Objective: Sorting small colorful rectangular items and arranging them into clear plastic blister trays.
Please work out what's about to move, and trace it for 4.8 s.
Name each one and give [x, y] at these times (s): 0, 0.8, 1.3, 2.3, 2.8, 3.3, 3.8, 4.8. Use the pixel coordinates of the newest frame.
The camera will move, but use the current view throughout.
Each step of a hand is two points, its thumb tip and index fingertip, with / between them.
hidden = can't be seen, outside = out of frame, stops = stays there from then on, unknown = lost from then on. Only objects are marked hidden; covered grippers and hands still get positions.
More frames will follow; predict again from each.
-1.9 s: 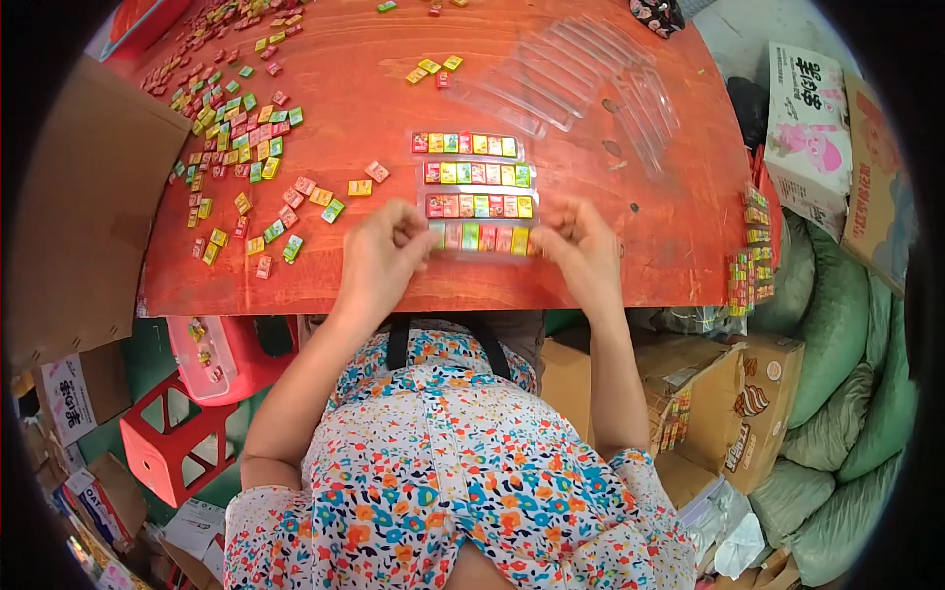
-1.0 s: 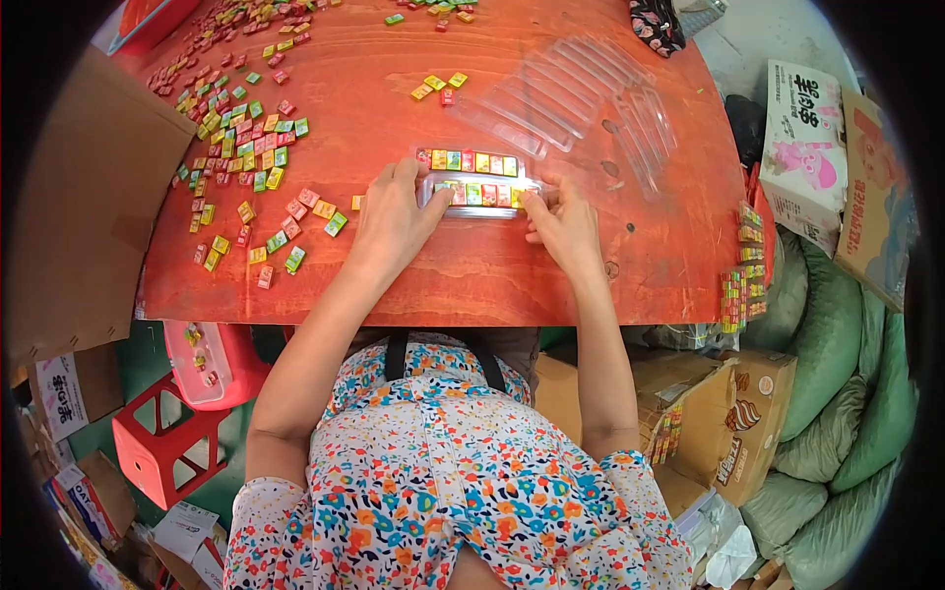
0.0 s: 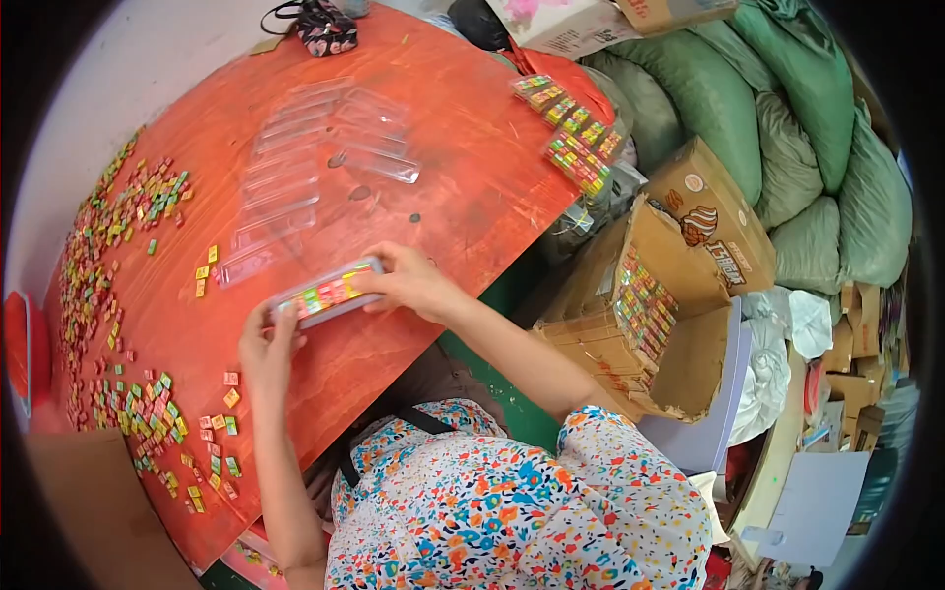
clear tray filled with candies: [328, 294] [565, 175] [556, 180] stops
clear plastic blister tray: [266, 260] [266, 260] [266, 260] [342, 315] [332, 332] [321, 351] [308, 374] [308, 374]
clear plastic blister tray: [273, 229] [273, 229] [273, 229] [329, 295] [291, 350] stops
clear plastic blister tray: [279, 204] [279, 204] [279, 204] [332, 260] [315, 278] stops
clear plastic blister tray: [281, 183] [281, 183] [281, 183] [321, 240] [296, 264] stops
left hand: [285, 306]/[279, 297] [402, 346]/[392, 318] [389, 369]/[377, 342] [415, 569]/[394, 567] [386, 577]/[373, 570] [375, 575]/[371, 563] [390, 581]/[394, 566] [246, 485]/[228, 478]
right hand: [349, 277]/[354, 264] [582, 187]/[580, 184] [527, 213]/[521, 213] [326, 281]/[317, 232] [191, 451]/[163, 414] [226, 467]/[189, 469] [288, 475]/[233, 470] [249, 452]/[229, 434]

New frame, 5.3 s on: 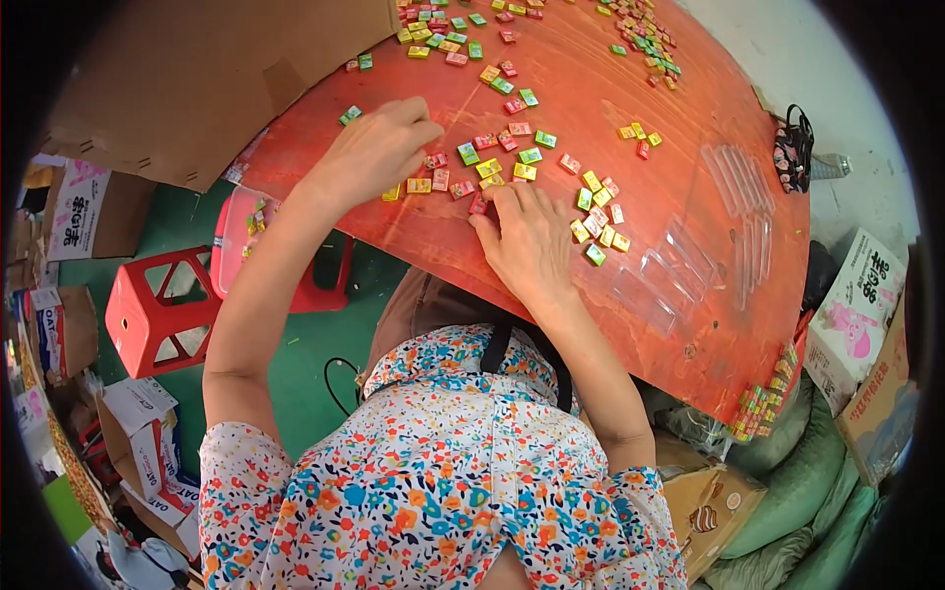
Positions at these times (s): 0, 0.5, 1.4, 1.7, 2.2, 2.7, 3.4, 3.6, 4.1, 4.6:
row of colorful candies: hidden hidden hidden hidden hidden [483, 233] [502, 243] [500, 244] [492, 244] [501, 247]
left hand: [419, 149]/[434, 130] [459, 161]/[478, 140] [500, 183]/[512, 162] [493, 229]/[488, 223] [458, 250]/[453, 227] [481, 255]/[479, 208] [490, 263]/[496, 233] [486, 266]/[490, 224] [464, 262]/[467, 225] [474, 261]/[475, 230]
right hand: [480, 217]/[492, 196] [497, 222]/[509, 205] [533, 210]/[527, 193] [548, 212]/[547, 197] [508, 217]/[501, 203] [523, 229]/[518, 202] [529, 253]/[528, 226] [541, 237]/[526, 212] [571, 251]/[576, 226] [565, 258]/[567, 238]

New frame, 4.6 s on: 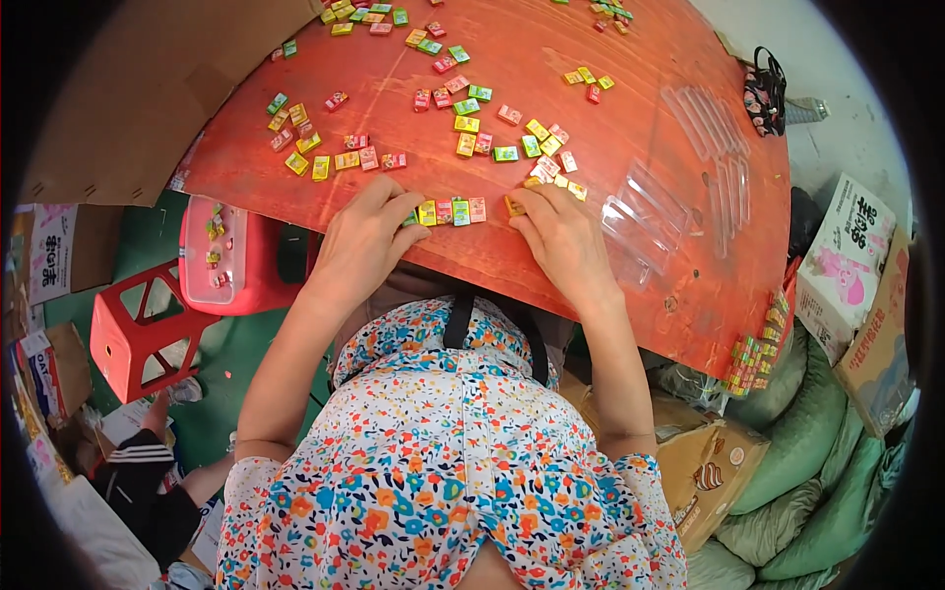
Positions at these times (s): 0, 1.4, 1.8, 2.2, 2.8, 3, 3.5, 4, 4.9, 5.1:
clear plastic blister tray: [628, 265] [628, 265] [628, 265] [628, 265] [615, 253] [611, 254] hidden hidden [617, 255] [617, 255]
row of colorful candies: [444, 212] [447, 212] [505, 227] [631, 253] [621, 251] [615, 252] hidden hidden [616, 258] [616, 258]
left hand: [417, 232]/[414, 199] [404, 244]/[401, 198] [452, 234]/[462, 200] [581, 251]/[594, 225] [542, 296]/[577, 225] [548, 301]/[579, 229] [524, 199]/[519, 180] [519, 183]/[512, 166] [463, 222]/[456, 192] [470, 215]/[464, 194]
right hand: [516, 215]/[515, 193] [482, 228]/[480, 184] [500, 245]/[505, 219] [612, 269]/[622, 245] [578, 291]/[606, 242] [578, 296]/[608, 246] [571, 196]/[576, 174] [558, 186]/[558, 167] [497, 203]/[510, 179] [510, 207]/[516, 186]

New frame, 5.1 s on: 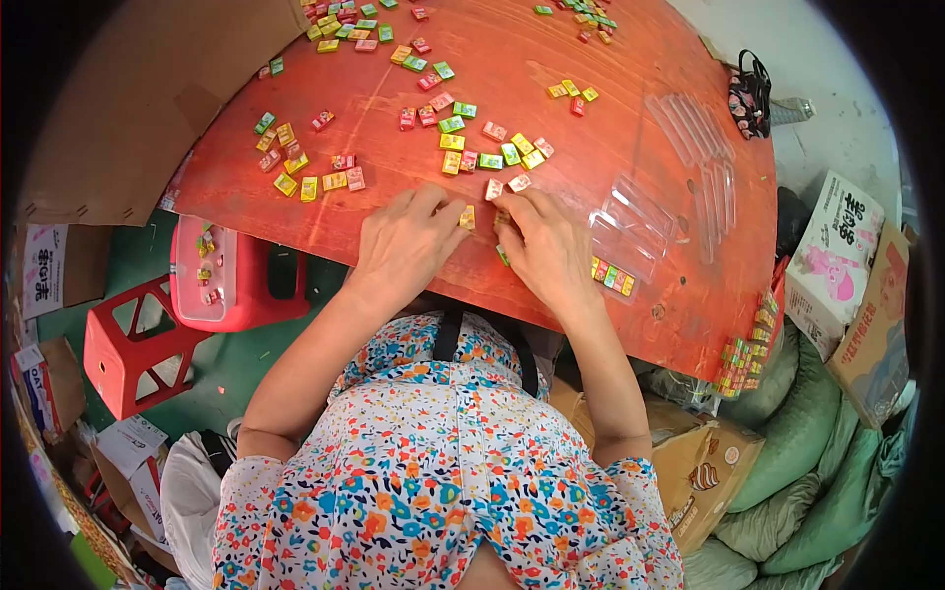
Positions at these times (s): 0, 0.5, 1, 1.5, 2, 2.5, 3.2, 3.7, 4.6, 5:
row of colorful candies: hidden hidden [450, 226] [472, 226] [479, 224] [470, 226] [417, 227] [411, 226] [627, 253] [649, 255]
left hand: [459, 231]/[453, 211] [437, 244]/[428, 221] [428, 247]/[425, 211] [445, 250]/[441, 208] [466, 249]/[468, 206] [430, 253]/[418, 202] [399, 252]/[386, 212] [386, 258]/[373, 208] [571, 241]/[575, 220] [586, 246]/[603, 217]
right hand: [497, 222]/[504, 201] [471, 187]/[467, 161] [474, 237]/[465, 201] [499, 252]/[502, 222] [514, 218]/[522, 187] [520, 234]/[512, 213] [448, 186]/[442, 159] [467, 213]/[457, 183] [599, 260]/[610, 237] [631, 266]/[646, 242]

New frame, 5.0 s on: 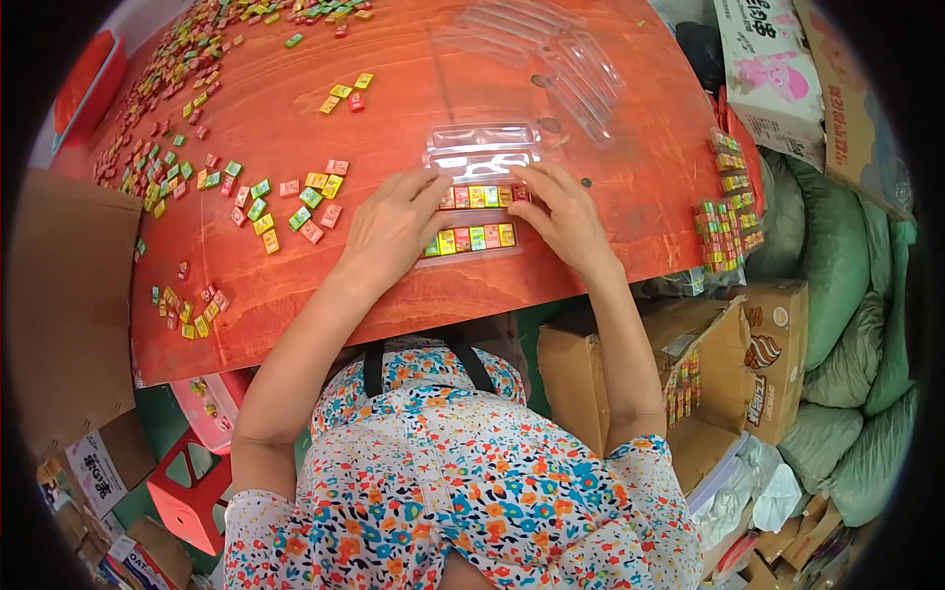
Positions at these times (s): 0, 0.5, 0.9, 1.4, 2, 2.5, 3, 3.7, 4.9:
clear plastic blister tray: [480, 196] [470, 196] [517, 187] [507, 193] stops
row of colorful candies: [483, 196] [468, 196] [507, 186] [504, 194] stops
left hand: [447, 219]/[445, 181] [469, 267]/[450, 185] [367, 245]/[326, 191] [326, 263]/[315, 240] [321, 303]/[308, 280] [293, 290]/[291, 261] [326, 305]/[299, 282] [332, 295]/[313, 277] [319, 301]/[300, 285]
right hand: [515, 204]/[514, 171] [488, 241]/[489, 187] [521, 219]/[526, 169] [339, 219]/[313, 195] [347, 272]/[336, 259] [344, 239]/[317, 230] [366, 265]/[343, 236] [212, 184]/[206, 161] [296, 218]/[284, 204]

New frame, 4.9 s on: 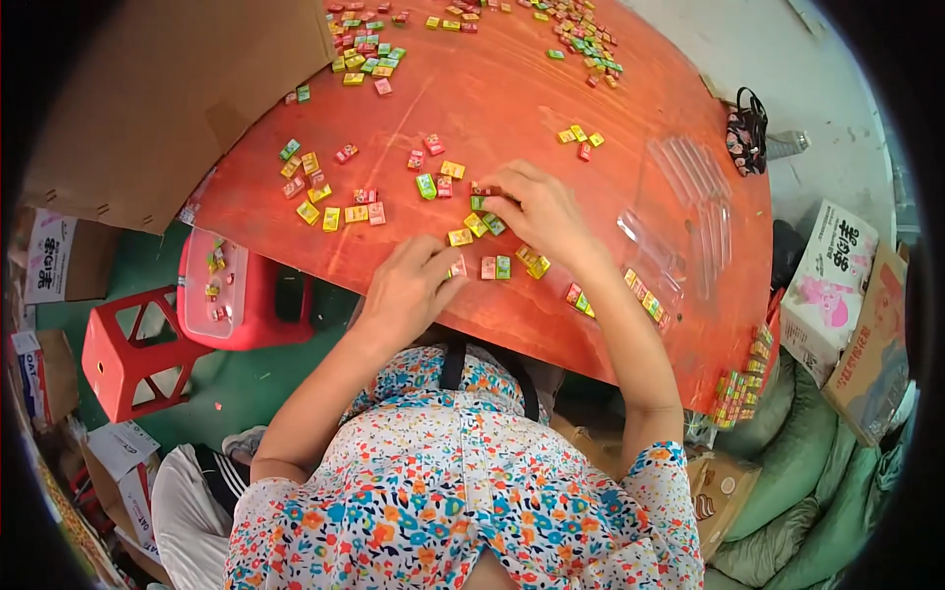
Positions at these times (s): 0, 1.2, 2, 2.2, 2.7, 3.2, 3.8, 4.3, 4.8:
row of colorful candies: [480, 267] [475, 264] [474, 266] [472, 264] [467, 266] [468, 265] [461, 262] [483, 265] [651, 277]
green wrapped candy: hidden [494, 222] [519, 273] [515, 270] [532, 209] [524, 134] stops
left hand: [456, 281]/[454, 256] [459, 281]/[458, 248] [438, 285]/[423, 262] [439, 285]/[423, 261] [429, 289]/[427, 250] [434, 284]/[428, 241] [429, 286]/[429, 244] [465, 279]/[470, 246] [642, 279]/[648, 262]
right hand: [489, 200]/[483, 180] [505, 275]/[503, 241] [519, 285]/[516, 260] [518, 282]/[512, 254] [539, 246]/[543, 206] [525, 262]/[516, 233] [505, 293]/[503, 252] [503, 283]/[507, 258] [655, 295]/[662, 277]

